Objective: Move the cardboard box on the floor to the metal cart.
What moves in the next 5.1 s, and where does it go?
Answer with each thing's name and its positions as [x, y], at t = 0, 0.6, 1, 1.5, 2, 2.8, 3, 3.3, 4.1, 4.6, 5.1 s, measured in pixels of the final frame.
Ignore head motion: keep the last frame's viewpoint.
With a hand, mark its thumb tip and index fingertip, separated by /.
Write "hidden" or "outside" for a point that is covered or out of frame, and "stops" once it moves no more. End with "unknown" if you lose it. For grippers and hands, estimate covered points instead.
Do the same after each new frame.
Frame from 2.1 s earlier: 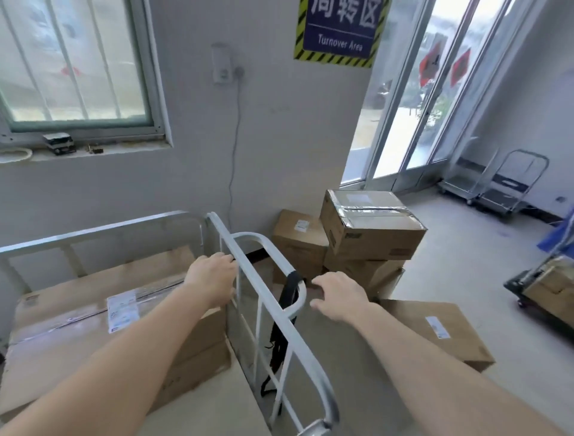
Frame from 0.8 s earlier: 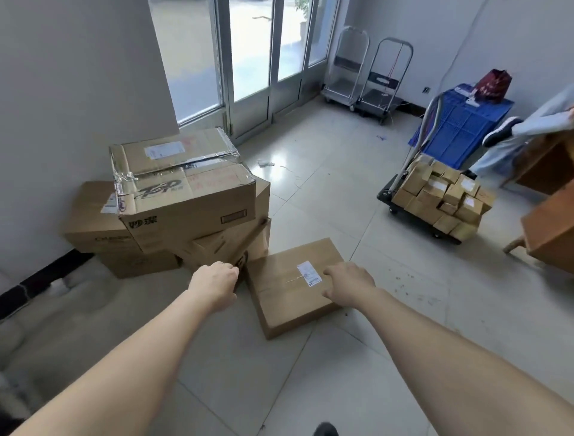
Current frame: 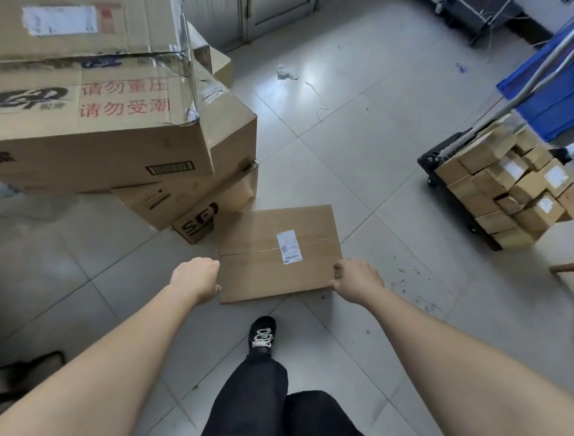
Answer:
flat cardboard box marked 中关村Z2: [276, 253] [276, 253] [277, 250] [274, 255] [260, 276] [141, 402] outside hidden hidden hidden hidden
left hand: [220, 282]/[213, 270] [239, 271]/[229, 267] [240, 273]/[220, 271] [234, 269]/[212, 274] [205, 295]/[183, 316] outside unknown
right hand: [330, 280]/[336, 268] [332, 257]/[336, 252] [325, 258]/[336, 249] [318, 252]/[342, 250] [308, 242]/[334, 235] [189, 282]/[233, 226] [37, 374]/[134, 255] unknown

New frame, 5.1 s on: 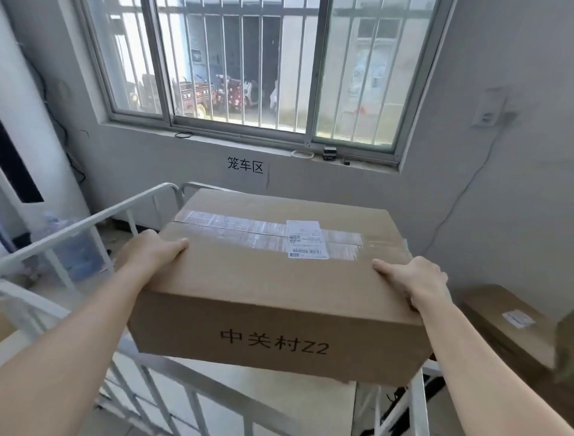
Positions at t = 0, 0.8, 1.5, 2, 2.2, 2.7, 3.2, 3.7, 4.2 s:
flat cardboard box marked 中关村Z2: [285, 279] [276, 330] [270, 377] [270, 398] [271, 409] [272, 427] outside [270, 434] [284, 403]
left hand: [187, 236]/[161, 247] [199, 258]/[182, 262] [207, 308]/[193, 309] [213, 332]/[204, 329] [211, 346]/[205, 341] [213, 375]/[211, 368] [217, 387]/[214, 381] [222, 385]/[214, 378] [241, 355]/[243, 353]
right hand: [374, 258]/[402, 275] [321, 296]/[348, 318] [324, 346]/[350, 365] [328, 372]/[350, 387] [323, 382]/[345, 398] [319, 413]/[340, 424] [322, 433]/outside [313, 431]/[344, 434] [308, 395]/[324, 383]

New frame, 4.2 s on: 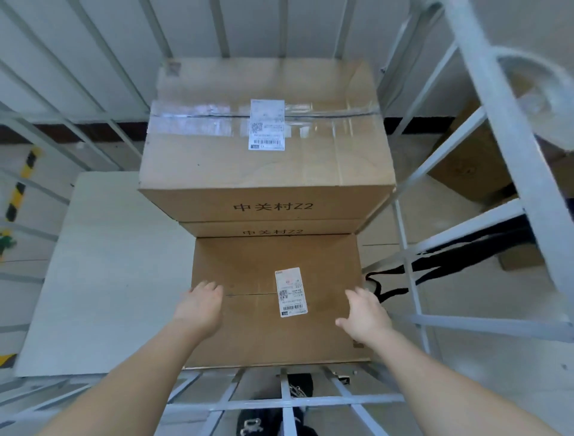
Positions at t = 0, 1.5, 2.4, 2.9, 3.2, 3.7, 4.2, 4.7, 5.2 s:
left hand: [216, 303]/[218, 295] outside outside outside outside outside outside unknown

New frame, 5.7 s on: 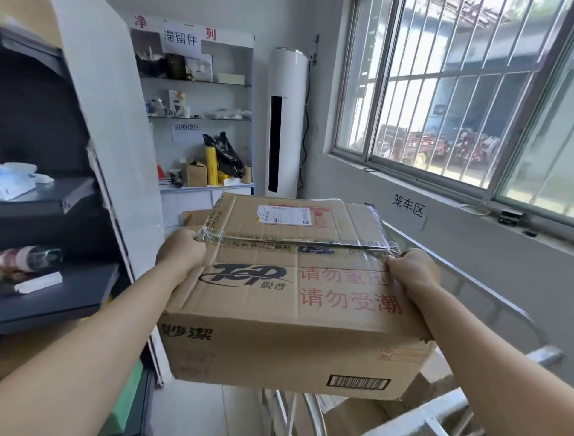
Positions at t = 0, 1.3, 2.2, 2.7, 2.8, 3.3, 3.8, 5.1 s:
taped cardboard box with TOP logo and red text: [296, 288] [293, 194] [312, 216] [323, 242] [324, 248] [326, 276] [331, 286] [332, 287]
left hand: [197, 250]/[206, 250] [264, 169]/[262, 172] [298, 199]/[298, 196] [310, 227]/[311, 227] [311, 233]/[312, 233] [314, 261]/[314, 260] [315, 273]/[319, 269] [317, 247]/[325, 248]
right hand: [386, 258]/[393, 268] [345, 195]/[345, 201] [342, 230]/[343, 235] [342, 258]/[344, 263] [341, 264]/[344, 270] [339, 293]/[342, 299] [343, 307]/[351, 314] [329, 265]/[339, 271]

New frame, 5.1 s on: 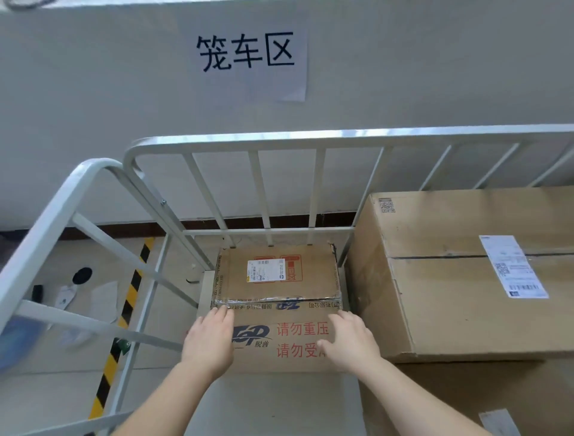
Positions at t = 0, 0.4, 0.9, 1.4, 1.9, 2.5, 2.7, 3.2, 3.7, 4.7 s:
left hand: [227, 333]/[233, 304] [239, 335]/[254, 295] [463, 381]/[469, 301] unknown
right hand: [316, 337]/[328, 315] [386, 354]/[400, 317] outside unknown

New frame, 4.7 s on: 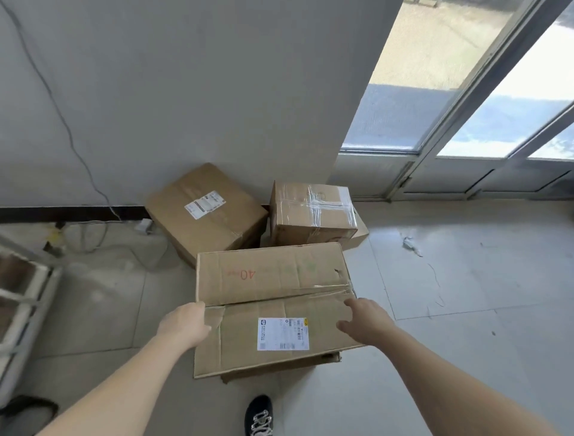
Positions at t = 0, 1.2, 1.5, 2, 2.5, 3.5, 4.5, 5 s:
cardboard box with red 40 and green text: [276, 308] [260, 316] [212, 316] outside hidden hidden hidden hidden
left hand: [210, 322]/[202, 313] [185, 339]/[155, 338] [87, 406]/[53, 413] unknown
right hand: [339, 318]/[346, 303] [328, 288]/[344, 280] [291, 267]/[311, 243] [2, 323]/[90, 245] unknown

